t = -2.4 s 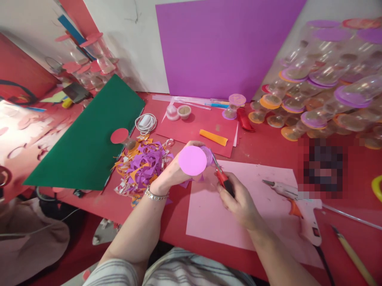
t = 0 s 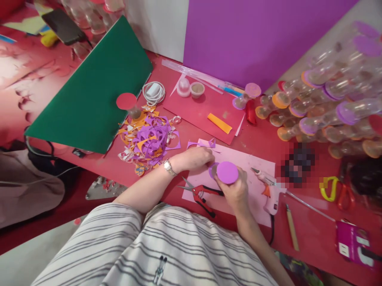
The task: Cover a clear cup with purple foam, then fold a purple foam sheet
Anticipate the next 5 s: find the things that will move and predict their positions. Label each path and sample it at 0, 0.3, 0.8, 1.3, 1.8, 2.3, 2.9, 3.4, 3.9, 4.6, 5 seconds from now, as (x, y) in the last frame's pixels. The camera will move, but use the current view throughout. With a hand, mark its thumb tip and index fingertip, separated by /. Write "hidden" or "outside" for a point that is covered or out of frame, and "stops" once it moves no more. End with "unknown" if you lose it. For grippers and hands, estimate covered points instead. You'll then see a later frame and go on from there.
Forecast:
clear cup hourglass with purple foam ends: (222, 172) (225, 175) (224, 176) (224, 176) (225, 176) (222, 175) (218, 174) (218, 174) (212, 164) stops
purple foam offcuts: (204, 145) (203, 144) (192, 142) (180, 151) (178, 145) hidden hidden hidden hidden hidden hidden
left hand: (208, 165)/(209, 169) (210, 156)/(207, 159) (201, 152)/(207, 151) (181, 136)/(185, 132) (176, 158)/(183, 157) (205, 172)/(212, 165) (215, 177)/(219, 174) (217, 176)/(218, 172) (212, 166)/(211, 157) (211, 168)/(213, 162) (214, 169)/(213, 160)
right hand: (216, 175)/(227, 167) (220, 177)/(228, 171) (219, 178)/(226, 172) (219, 178)/(227, 173) (218, 178)/(228, 173) (229, 184)/(234, 172) (205, 191)/(221, 159) (210, 187)/(221, 160) (200, 180)/(215, 152) (202, 180)/(211, 151) (196, 181)/(211, 150)

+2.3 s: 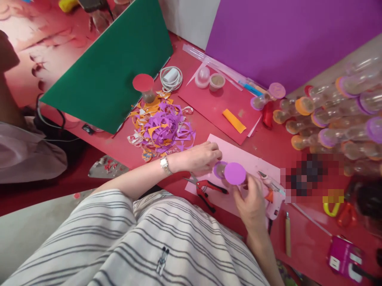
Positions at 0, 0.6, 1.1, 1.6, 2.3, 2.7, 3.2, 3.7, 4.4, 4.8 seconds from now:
clear cup hourglass with purple foam ends: (229, 172) (226, 171) (225, 171) (221, 160) (220, 160) (220, 159) stops
left hand: (212, 167)/(220, 161) (221, 174)/(225, 171) (223, 172)/(224, 169) (218, 162)/(220, 153) (218, 164)/(221, 158) (221, 165)/(222, 157) (220, 162)/(220, 160) (216, 160)/(219, 154) (219, 158)/(220, 154) (219, 157)/(220, 154)
right hand: (235, 183)/(242, 172) (209, 185)/(233, 156) (216, 182)/(234, 157) (207, 174)/(228, 147) (209, 174)/(225, 146) (202, 174)/(224, 145) (201, 175)/(223, 144) (201, 175)/(222, 148) (203, 174)/(222, 144) (201, 170)/(217, 145)

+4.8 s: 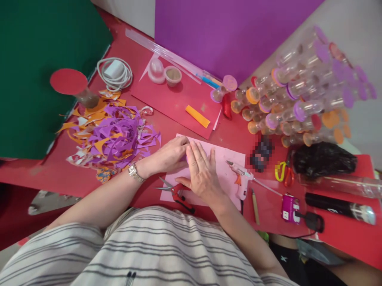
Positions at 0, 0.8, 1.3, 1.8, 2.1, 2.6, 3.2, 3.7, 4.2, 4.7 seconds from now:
clear cup hourglass with purple foam ends: (189, 159) (191, 158) (192, 161) (191, 159) (190, 159) (191, 154) (189, 148) (190, 152) (189, 152) (183, 149)
left hand: (190, 159)/(190, 156) (188, 160)/(192, 151) (187, 159)/(191, 156) (183, 157)/(189, 150) (189, 160)/(190, 157) (190, 160)/(190, 154) (191, 154)/(187, 149) (191, 164)/(190, 152) (186, 163)/(189, 153) (180, 160)/(185, 149)
right hand: (174, 178)/(185, 147) (179, 180)/(193, 150) (183, 179)/(192, 151) (183, 176)/(191, 153) (181, 178)/(189, 153) (177, 178)/(187, 150) (210, 188)/(213, 177) (250, 194)/(252, 194) (237, 190)/(242, 188) (225, 191)/(235, 186)

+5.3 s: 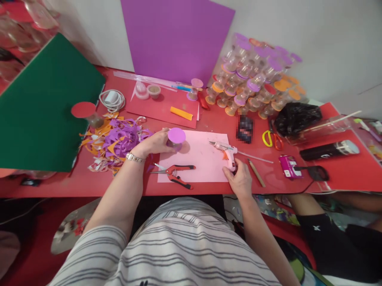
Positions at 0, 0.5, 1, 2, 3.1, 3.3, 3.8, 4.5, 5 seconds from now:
clear cup hourglass with purple foam ends: (175, 139) (177, 135) (183, 133) (188, 139) (193, 136) (196, 133) (224, 106) (221, 102) (221, 102)
left hand: (176, 150)/(178, 140) (178, 146)/(181, 132) (182, 146)/(181, 134) (186, 148)/(186, 138) (193, 145)/(190, 135) (194, 144)/(192, 134) (183, 136)/(185, 129) (180, 133)/(182, 129) (184, 140)/(188, 134)
right hand: (224, 167)/(233, 159) (222, 168)/(232, 159) (235, 165)/(234, 162) (245, 165)/(239, 165) (220, 147)/(218, 140) (193, 145)/(194, 129) (216, 108)/(223, 106) (231, 122)/(233, 119) (228, 160)/(234, 159)

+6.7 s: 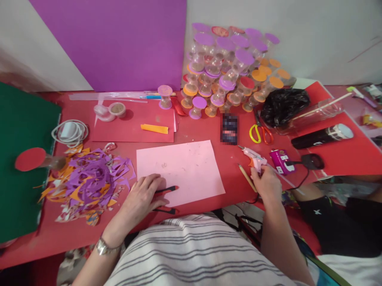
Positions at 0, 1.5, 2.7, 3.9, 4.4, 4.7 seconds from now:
red and black snips: (162, 199) (165, 201) (253, 148) (258, 129) stops
hot glue gun: (255, 160) (248, 166) stops
wooden-handled craft knife: (247, 178) (192, 129) (196, 128) stops
left hand: (165, 199)/(162, 182) (155, 210)/(168, 189) (164, 183)/(174, 170) (162, 190)/(169, 183) stops
right hand: (252, 169)/(256, 169) (194, 139)/(191, 135) (249, 153)/(255, 147) (260, 142)/(264, 135) (256, 149)/(260, 142) (232, 138)/(243, 126)

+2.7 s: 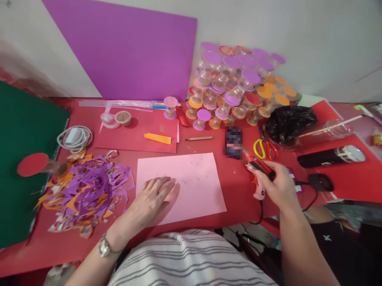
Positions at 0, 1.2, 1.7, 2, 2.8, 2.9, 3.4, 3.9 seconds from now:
red and black snips: (258, 164) (264, 145) stops
left hand: (164, 196)/(175, 183) (161, 203)/(169, 195) (159, 204)/(168, 196) (159, 203)/(167, 196) (164, 204)/(170, 201) (165, 204)/(169, 201) (165, 206)/(169, 201) (164, 208)/(169, 201)
right hand: (255, 170)/(260, 164) (266, 159)/(270, 151) (262, 167)/(266, 159) (237, 153)/(248, 141) (214, 157)/(221, 143) (209, 168)/(212, 157) (216, 184)/(218, 173) (219, 179)/(220, 172)

